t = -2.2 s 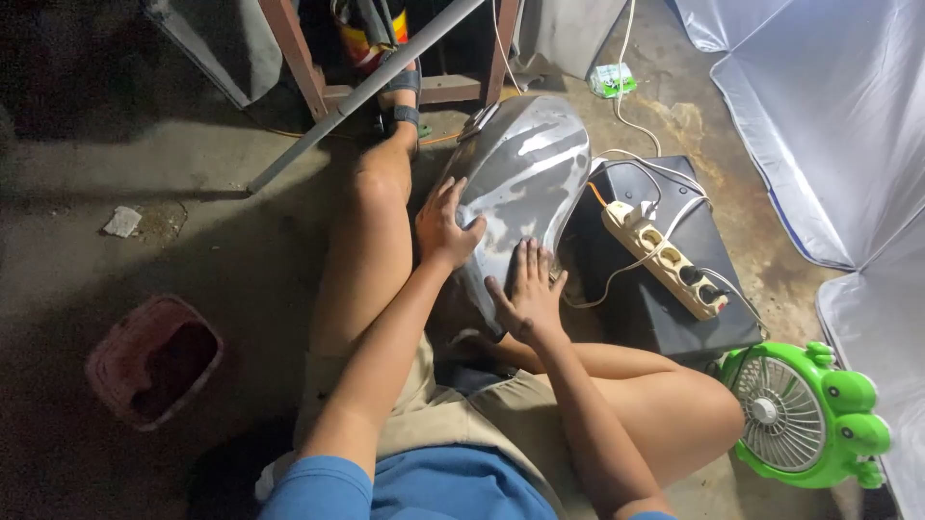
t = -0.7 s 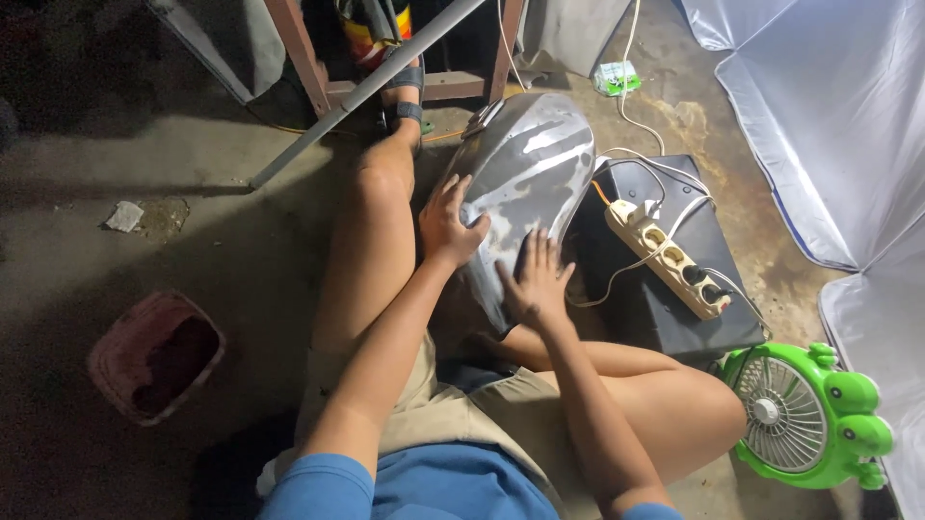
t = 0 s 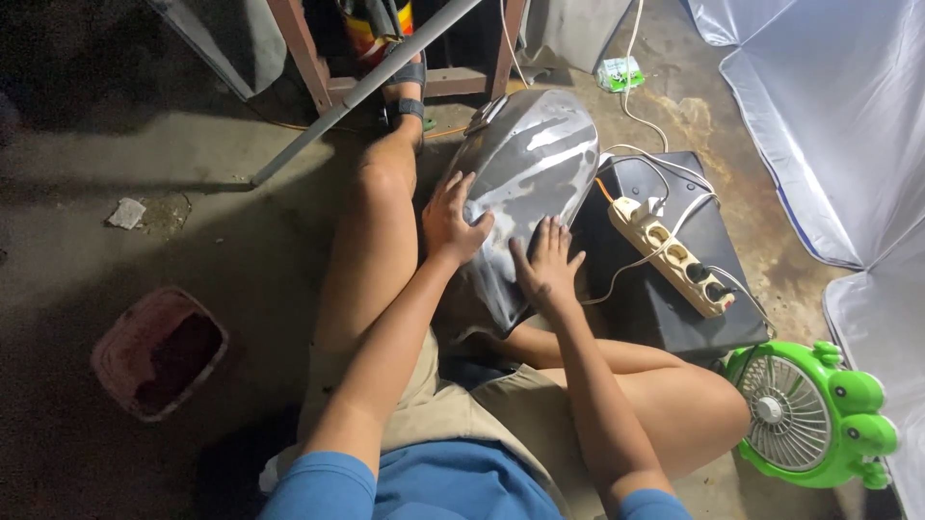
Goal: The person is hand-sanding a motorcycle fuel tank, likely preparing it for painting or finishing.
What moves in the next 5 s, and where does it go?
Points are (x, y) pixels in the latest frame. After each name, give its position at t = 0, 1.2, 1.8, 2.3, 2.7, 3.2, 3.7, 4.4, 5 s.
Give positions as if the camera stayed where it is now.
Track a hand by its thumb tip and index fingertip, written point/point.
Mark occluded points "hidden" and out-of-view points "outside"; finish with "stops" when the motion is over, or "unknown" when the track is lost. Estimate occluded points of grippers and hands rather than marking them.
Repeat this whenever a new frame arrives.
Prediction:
small dark piece of sandpaper: (542, 241) (535, 249) (535, 247) (540, 238) (538, 238) (528, 261) (533, 252) (527, 263) (537, 237)
right hand: (511, 242)/(546, 219) (498, 257)/(537, 226) (500, 253)/(537, 222) (504, 243)/(542, 215) (504, 242)/(541, 215) (488, 268)/(527, 237) (497, 259)/(533, 228) (490, 274)/(524, 241) (505, 237)/(540, 212)

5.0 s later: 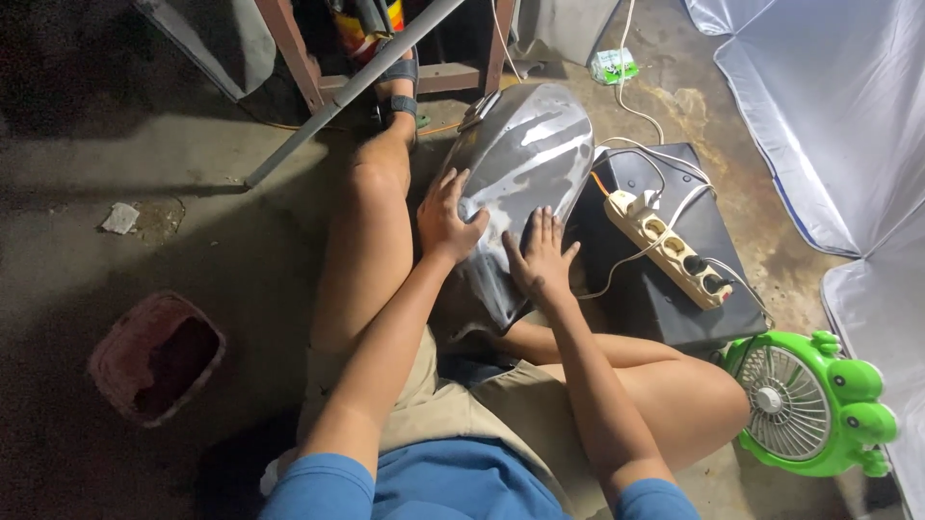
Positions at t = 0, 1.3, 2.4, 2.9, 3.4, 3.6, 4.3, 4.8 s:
small dark piece of sandpaper: (535, 234) (528, 252) (536, 231) (531, 249) (528, 257) (540, 229) (533, 247) (538, 234)
right hand: (503, 235)/(538, 209) (491, 263)/(528, 228) (501, 236)/(540, 208) (493, 262)/(532, 226) (490, 270)/(527, 236) (507, 233)/(544, 207) (497, 256)/(534, 223) (507, 239)/(542, 211)

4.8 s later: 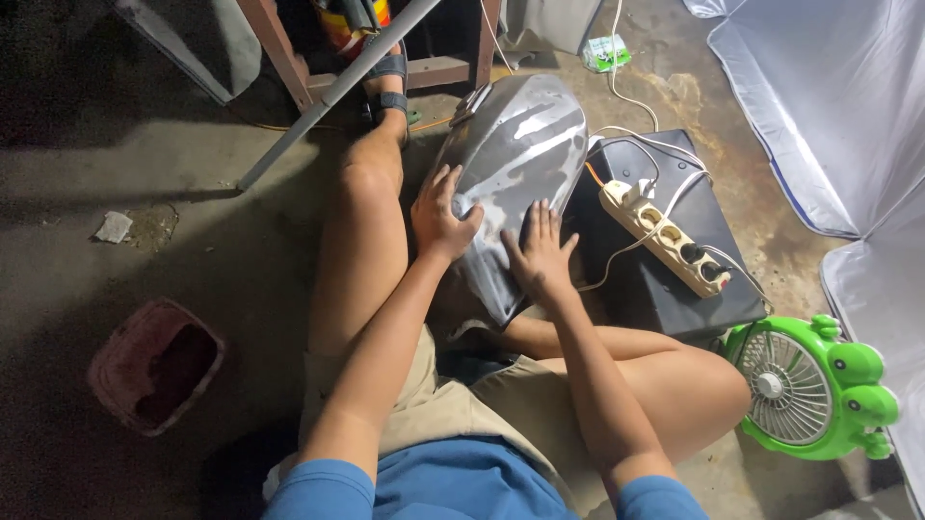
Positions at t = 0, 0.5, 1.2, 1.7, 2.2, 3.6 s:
small dark piece of sandpaper: (533, 227) (535, 226) (513, 258) (523, 234) (527, 222) (512, 256)
right hand: (501, 233)/(536, 204) (502, 234)/(536, 203) (474, 278)/(513, 236) (485, 249)/(522, 209) (492, 234)/(527, 197) (472, 280)/(510, 232)

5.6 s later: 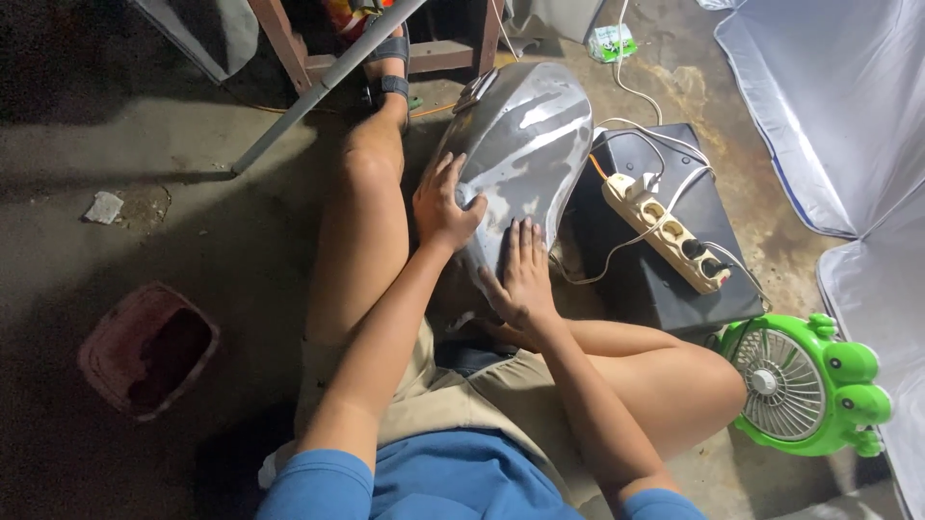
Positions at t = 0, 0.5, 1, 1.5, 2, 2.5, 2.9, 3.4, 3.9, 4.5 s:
small dark piece of sandpaper: hidden (520, 243) (528, 222) (529, 223) (519, 246) (522, 241) (523, 264) (544, 262) (530, 267) (512, 261)

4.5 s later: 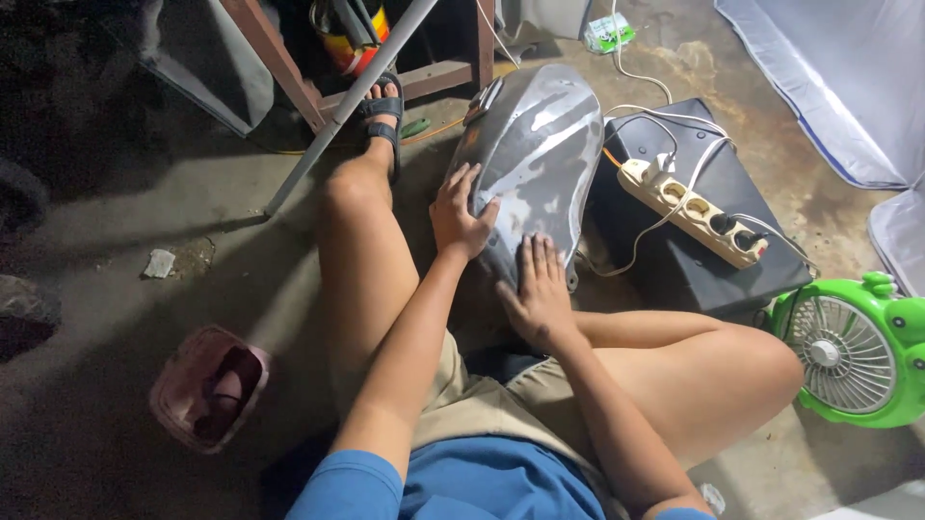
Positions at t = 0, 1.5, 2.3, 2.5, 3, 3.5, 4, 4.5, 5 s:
small dark piece of sandpaper: (532, 260) (544, 231) (525, 261) (554, 232) stops
right hand: (498, 285)/(530, 236) (515, 251)/(543, 212) (489, 284)/(524, 239) (522, 243)/(551, 210) (519, 239)/(547, 207) (522, 239)/(552, 208) (517, 245)/(548, 212) (516, 243)/(543, 211) (518, 237)/(550, 209)

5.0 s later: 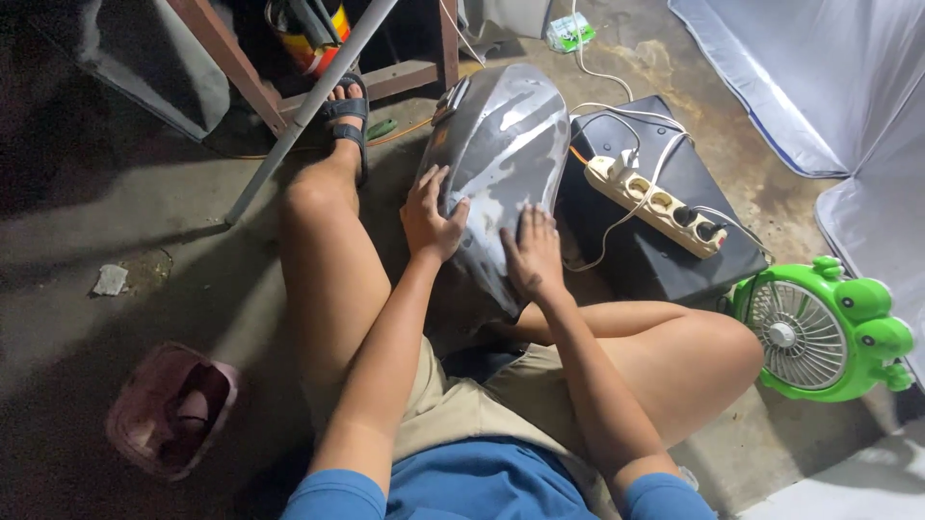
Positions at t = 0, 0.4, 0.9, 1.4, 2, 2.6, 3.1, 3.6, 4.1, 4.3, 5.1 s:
small dark piece of sandpaper: (529, 230) (516, 242) (510, 245) (506, 248) (524, 226) (534, 225) (536, 232) (539, 232) (520, 232) (521, 224) (522, 203)
right hand: (496, 236)/(526, 208) (482, 253)/(516, 219) (477, 260)/(508, 222) (474, 267)/(503, 226) (493, 238)/(522, 207) (500, 232)/(532, 203) (498, 236)/(533, 211) (505, 227)/(541, 210) (489, 249)/(517, 208) (508, 245)/(508, 204) (525, 214)/(510, 190)

